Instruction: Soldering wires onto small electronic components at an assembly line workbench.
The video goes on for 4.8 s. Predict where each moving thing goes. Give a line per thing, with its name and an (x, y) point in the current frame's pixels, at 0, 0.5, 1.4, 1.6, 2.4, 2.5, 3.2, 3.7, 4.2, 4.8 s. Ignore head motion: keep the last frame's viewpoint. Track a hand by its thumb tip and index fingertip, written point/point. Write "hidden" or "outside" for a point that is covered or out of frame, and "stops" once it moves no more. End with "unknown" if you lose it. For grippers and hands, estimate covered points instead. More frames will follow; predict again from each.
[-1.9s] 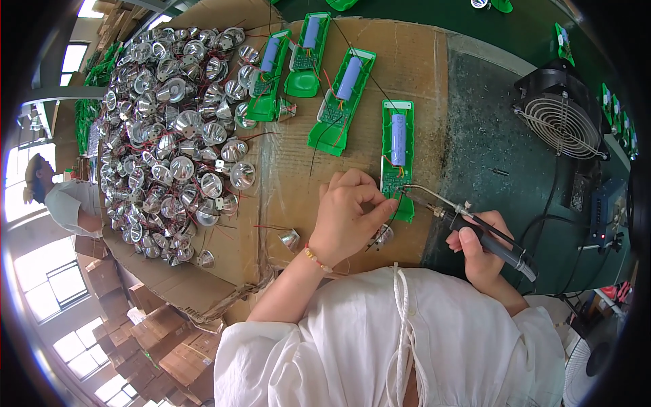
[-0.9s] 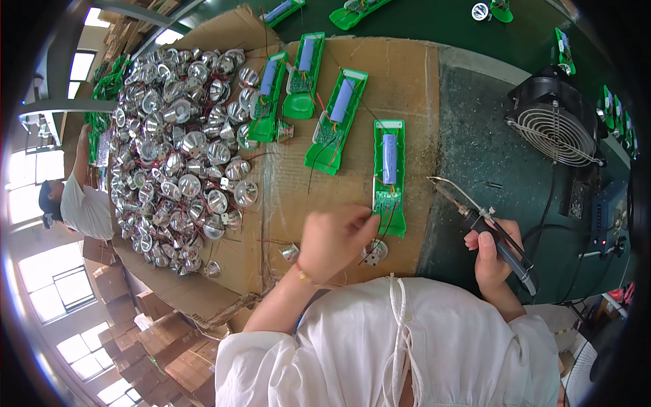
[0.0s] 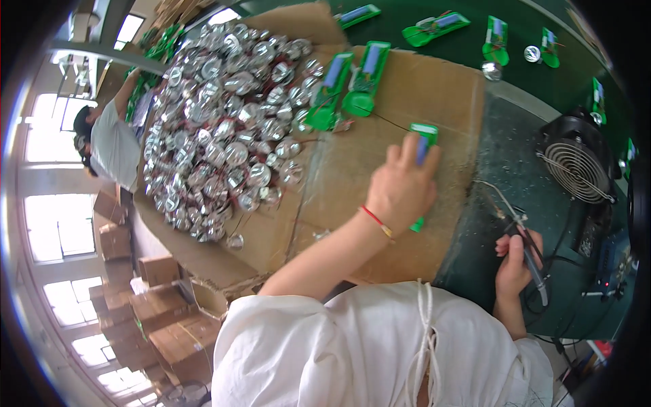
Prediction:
soldering iron: (517, 234) (505, 239) (476, 269) (476, 270) (477, 269) (478, 269) (478, 269) (482, 267) (475, 263) (477, 263)
green housing with battery: (420, 168) (418, 199) stops
silver reflector with wires: (327, 237) (329, 237) (377, 241) (379, 243) hidden hidden hidden hidden (382, 242) (382, 240)
left hand: (425, 183)/(431, 149) (324, 215)/(319, 216) (401, 230)/(395, 233) (401, 231)/(398, 233) (403, 236)/(400, 233) (404, 235)/(401, 233) (404, 236)/(401, 233) (405, 236)/(401, 233) (402, 229)/(399, 231) (401, 227)/(397, 230)
right hand: (515, 234)/(516, 226) (503, 239)/(505, 230) (464, 268)/(470, 259) (463, 267)/(470, 258) (465, 266)/(472, 258) (465, 266)/(472, 257) (468, 264)/(472, 256) (473, 264)/(479, 255) (465, 260)/(471, 253) (469, 258)/(473, 252)

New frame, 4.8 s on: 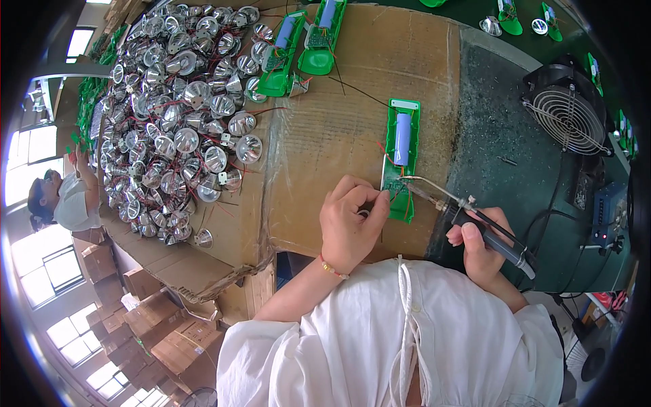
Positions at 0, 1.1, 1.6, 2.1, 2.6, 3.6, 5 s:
soldering iron: (476, 226) (473, 225) (481, 219) (484, 218) (486, 218) (499, 205) (482, 208)
green housing with battery: (401, 160) (401, 160) (401, 160) (399, 159) (396, 161) outside outside
silver reflector with wires: (364, 212) hidden hidden hidden hidden outside outside
left hand: (384, 194)/(379, 198) (382, 192)/(377, 198) (382, 193)/(377, 199) (382, 193)/(376, 198) (382, 194)/(375, 198) outside (387, 161)/(380, 160)

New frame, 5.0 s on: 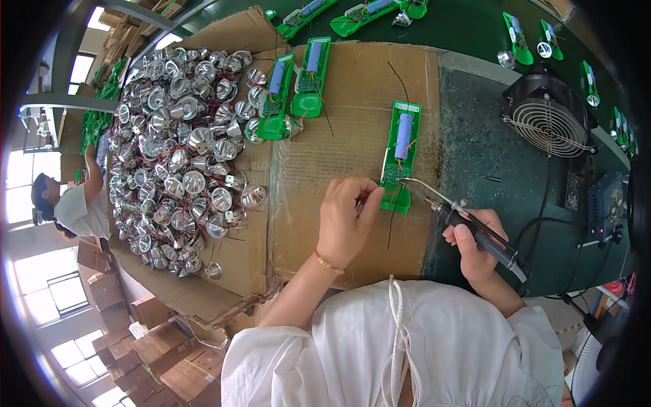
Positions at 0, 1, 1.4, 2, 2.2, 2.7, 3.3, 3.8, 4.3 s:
soldering iron: (468, 226) (468, 224) (469, 220) (462, 215) (464, 212) (474, 214) (496, 209) (494, 205) (494, 202)
green housing with battery: (400, 157) (400, 157) (400, 157) (400, 157) (400, 157) (399, 156) (462, 62) (500, 34) (500, 34)
green housing with battery: (364, 15) (364, 15) (364, 15) (364, 15) (364, 15) (364, 15) (364, 15) (404, 28) (384, 157)
silver reflector with wires: hidden hidden hidden (367, 190) (367, 187) (366, 189) (430, 95) (466, 37) (466, 37)
left hand: (376, 192)/(370, 192) (379, 186)/(373, 185) (380, 185)/(373, 185) (383, 185)/(377, 189) (382, 183)/(377, 189) (381, 185)/(375, 189) (429, 83)/(418, 86) (393, 60)/(380, 46) (282, 188)/(257, 192)
right hand: (459, 224)/(463, 214) (458, 218)/(462, 210) (463, 218)/(467, 210) (454, 209)/(456, 205) (455, 207)/(456, 203) (468, 209)/(469, 204) (488, 201)/(491, 198) (485, 200)/(487, 197) (490, 197)/(488, 191)

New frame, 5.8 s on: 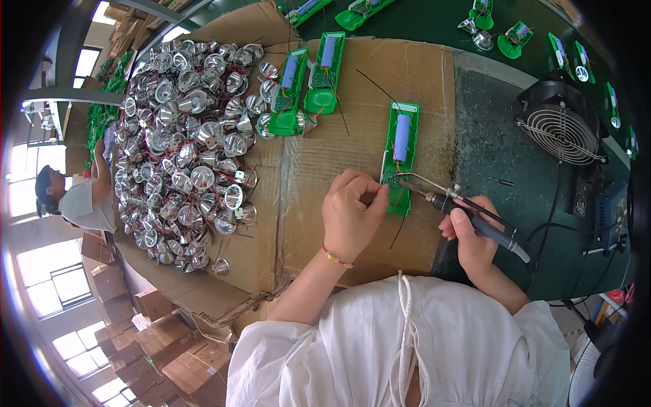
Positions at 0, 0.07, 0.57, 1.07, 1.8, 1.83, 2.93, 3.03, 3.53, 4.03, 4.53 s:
soldering iron: (466, 215) (469, 216) (475, 221) (471, 222) (466, 217) (468, 217) (474, 229) (479, 226) (495, 220) (499, 209) (498, 203)
green housing with battery: (399, 158) (399, 158) (399, 158) (399, 158) (399, 158) (399, 158) (399, 158) (399, 158) (398, 156) (482, 25) (482, 25)
green housing with battery: (363, 10) (363, 10) (363, 10) (363, 10) (363, 10) (363, 10) (363, 10) (363, 10) (363, 10) (410, 5) (394, 149)
silver reflector with wires: hidden hidden (356, 210) (363, 209) (363, 209) (363, 210) hidden hidden (386, 223) (459, 34) (459, 34)
left hand: (383, 186)/(377, 190) (382, 185)/(376, 190) (378, 195)/(371, 192) (378, 197)/(371, 195) (378, 193)/(373, 197) (378, 193)/(372, 196) (385, 196)/(380, 198) (387, 195)/(380, 197) (376, 194)/(371, 197) (399, 24)/(384, 15) (405, 199)/(378, 174)
right hand: (455, 210)/(457, 205) (458, 209)/(460, 205) (466, 216)/(467, 209) (463, 218)/(465, 210) (456, 211)/(458, 204) (458, 211)/(460, 204) (462, 226)/(467, 217) (471, 223)/(474, 215) (491, 215)/(492, 209) (488, 205)/(490, 202) (497, 198)/(497, 193)

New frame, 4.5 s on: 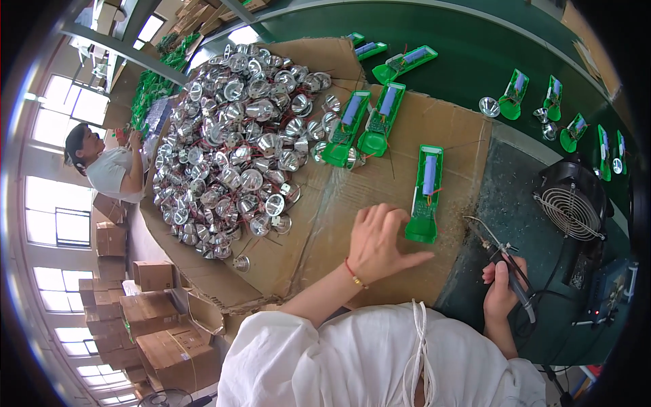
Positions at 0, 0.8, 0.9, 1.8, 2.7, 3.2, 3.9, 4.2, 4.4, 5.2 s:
soldering iron: (503, 265) (476, 272) (476, 272) (484, 273) (476, 265) (474, 262) (561, 333) (582, 342) (586, 321) (589, 328)
silver reflector with wires: hidden hidden hidden (400, 231) hidden hidden (366, 241) stops
left hand: (425, 243)/(409, 217) (409, 228)/(403, 228) (414, 227)/(408, 227) (418, 225)/(412, 225) (414, 225)/(407, 228) (413, 226)/(405, 229) (386, 210)/(380, 214) stops
right hand: (502, 260)/(503, 256) (467, 268)/(473, 261) (467, 267)/(474, 261) (477, 267)/(481, 260) (469, 258)/(472, 254) (466, 255)/(469, 252) (562, 329)/(572, 321) (586, 325)/(593, 340) (585, 307)/(599, 321) (589, 311)/(600, 324)

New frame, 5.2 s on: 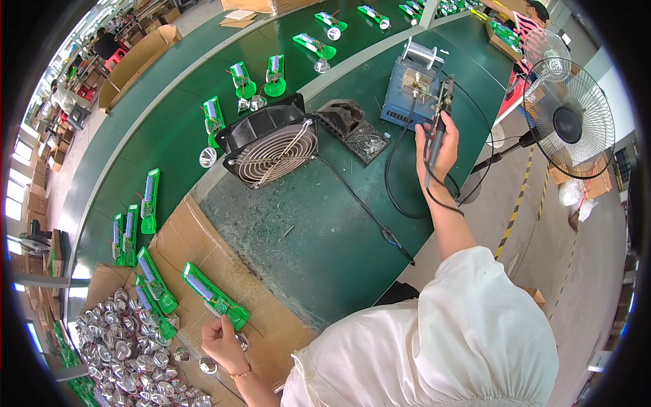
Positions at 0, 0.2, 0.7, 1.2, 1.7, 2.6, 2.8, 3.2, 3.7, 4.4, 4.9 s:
soldering iron: (437, 130) (358, 222) (290, 283) (280, 283) (280, 278) (286, 270) (286, 271) (284, 276) (284, 275) (305, 253) (306, 249)
green housing with battery: (216, 296) (216, 296) (216, 296) (216, 296) (216, 296) (216, 296) (216, 296) (216, 296) (216, 296) (220, 290) (202, 138)
silver reflector with wires: (241, 342) (240, 341) (251, 343) hidden hidden (262, 327) (261, 328) hidden hidden (263, 338) (210, 167)
left hand: (224, 316)/(225, 323) (224, 316)/(226, 323) (232, 319)/(232, 323) (237, 309)/(236, 313) (236, 308)/(236, 313) (234, 309)/(235, 315) (234, 313)/(231, 314) (239, 311)/(239, 314) (242, 310)/(241, 314) (238, 317)/(238, 318) (181, 183)/(166, 178)
right hand: (418, 128)/(440, 113) (341, 223)/(342, 206) (285, 293)/(278, 279) (273, 291)/(269, 279) (272, 284)/(270, 275) (280, 276)/(277, 265) (279, 278)/(277, 266) (278, 283)/(277, 273) (278, 281)/(276, 270) (300, 256)/(297, 245) (299, 254)/(299, 244)

